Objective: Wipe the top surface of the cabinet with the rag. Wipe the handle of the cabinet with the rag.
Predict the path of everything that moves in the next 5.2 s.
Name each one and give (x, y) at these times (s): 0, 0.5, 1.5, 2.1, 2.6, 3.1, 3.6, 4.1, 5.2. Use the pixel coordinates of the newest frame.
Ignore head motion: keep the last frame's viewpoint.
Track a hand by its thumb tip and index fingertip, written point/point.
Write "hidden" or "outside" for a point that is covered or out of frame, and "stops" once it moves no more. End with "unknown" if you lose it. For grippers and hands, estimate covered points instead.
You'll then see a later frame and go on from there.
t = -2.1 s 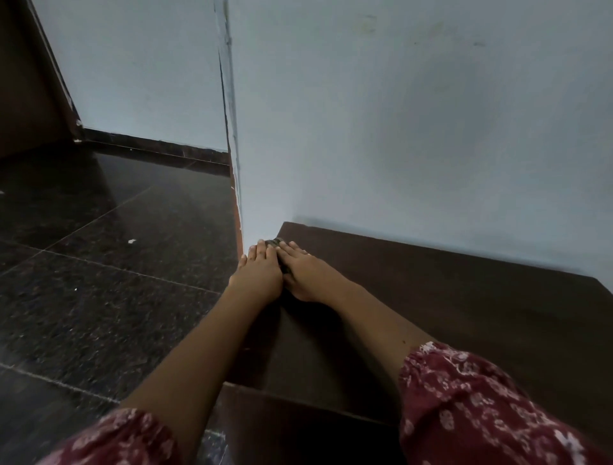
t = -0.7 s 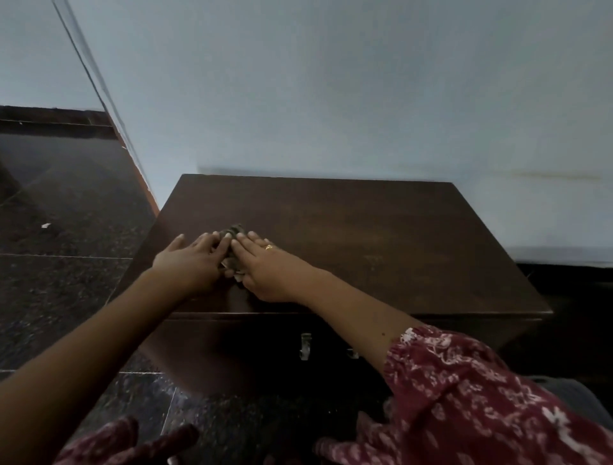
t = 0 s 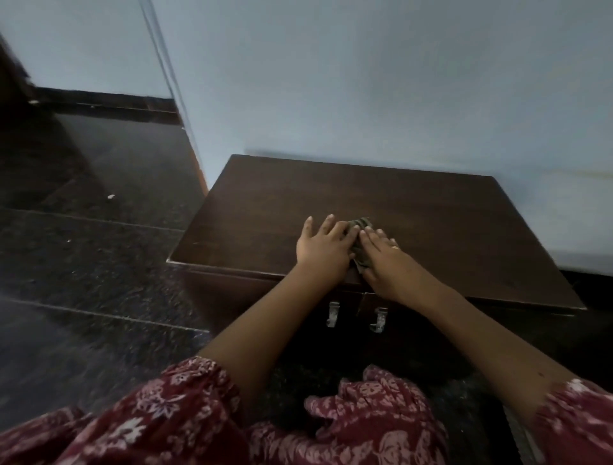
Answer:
green checkered rag: (359, 245) (222, 259) (504, 308) (388, 389) (381, 355) (382, 347) (380, 348) (377, 345) (383, 338)
left hand: (346, 248)/(351, 217) (210, 277)/(219, 234) (488, 298)/(503, 272) (378, 371)/(375, 346) (377, 336)/(373, 329) (373, 320)/(372, 319) (372, 325)/(371, 324) (370, 332)/(366, 331) (374, 323)/(372, 325)
right hand: (354, 262)/(356, 225) (239, 280)/(231, 238) (504, 323)/(508, 279) (411, 398)/(389, 366) (383, 335)/(394, 332) (382, 318)/(384, 313) (379, 323)/(383, 325) (377, 336)/(382, 335) (381, 323)/(387, 326)

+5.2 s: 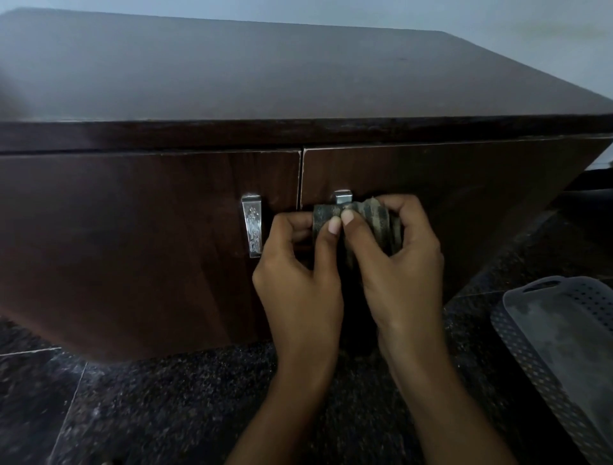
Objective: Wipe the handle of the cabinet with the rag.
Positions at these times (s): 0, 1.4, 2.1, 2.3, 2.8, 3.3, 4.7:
green checkered rag: (356, 238) (271, 255) (256, 245) (255, 246) (260, 260) (263, 264) (264, 264)
left hand: (334, 218)/(332, 221) (249, 222)/(242, 222) (237, 221)/(233, 227) (240, 218)/(233, 223) (244, 249)/(236, 252) (248, 258)/(241, 261) (249, 258)/(244, 264)
right hand: (347, 214)/(358, 213) (258, 214)/(275, 212) (247, 217)/(265, 221) (251, 209)/(266, 215) (257, 247)/(270, 239) (259, 254)/(271, 248) (258, 253)/(272, 250)

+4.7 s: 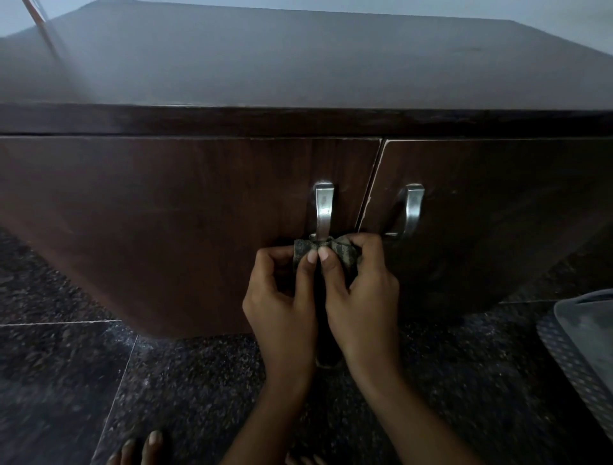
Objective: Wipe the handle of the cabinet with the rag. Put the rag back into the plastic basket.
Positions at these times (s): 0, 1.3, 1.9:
green checkered rag: (326, 255) outside outside
left hand: (310, 248)/(309, 254) outside outside
right hand: (320, 243)/(334, 242) outside outside

